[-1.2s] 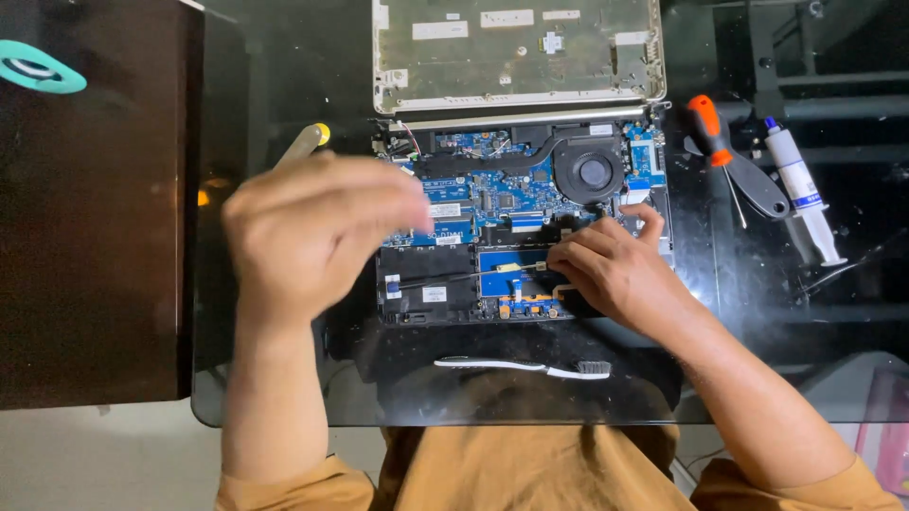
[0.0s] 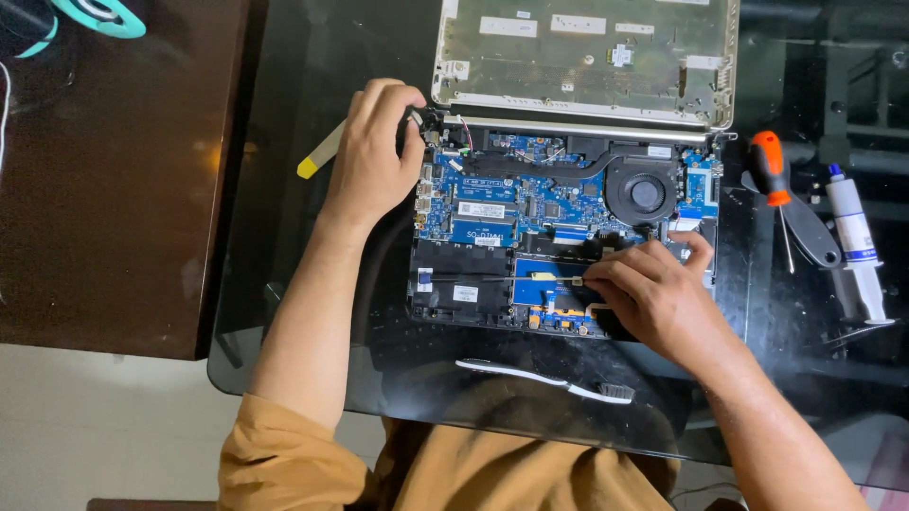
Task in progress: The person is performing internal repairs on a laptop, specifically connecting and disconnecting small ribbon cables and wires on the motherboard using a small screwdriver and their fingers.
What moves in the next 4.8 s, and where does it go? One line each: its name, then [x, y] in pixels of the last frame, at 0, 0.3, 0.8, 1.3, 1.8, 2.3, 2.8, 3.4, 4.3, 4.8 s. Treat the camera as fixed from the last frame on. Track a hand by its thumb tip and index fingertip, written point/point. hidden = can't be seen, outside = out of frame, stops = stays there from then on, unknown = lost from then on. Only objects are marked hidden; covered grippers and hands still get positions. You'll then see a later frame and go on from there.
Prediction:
left hand: [414, 122]/[424, 113] [448, 151]/[458, 148] [454, 141]/[458, 144] [451, 148]/[453, 150] [436, 149]/[455, 156] [437, 145]/[452, 169] [438, 144]/[454, 163] [454, 148]/[470, 111] [450, 163]/[470, 137] [454, 142]/[470, 122]

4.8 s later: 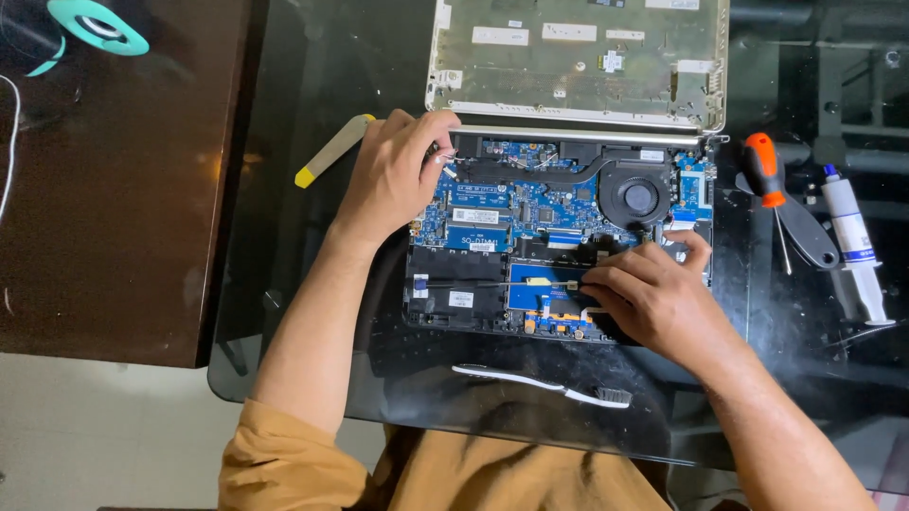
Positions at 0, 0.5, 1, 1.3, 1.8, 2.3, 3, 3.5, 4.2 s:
left hand: [446, 150]/[461, 131] [443, 153]/[459, 145] [444, 158]/[457, 148] [432, 159]/[449, 144] [432, 158]/[445, 149] [441, 194]/[457, 187] [429, 169]/[418, 170] [413, 143]/[400, 139] [472, 185]/[447, 183]
right hand: [589, 284]/[591, 280] [589, 286]/[589, 281] [591, 287]/[590, 281] [593, 286]/[592, 278] [592, 287]/[595, 277] [592, 288]/[593, 278] [627, 266]/[623, 250] [684, 234]/[692, 242] [820, 192]/[808, 178]

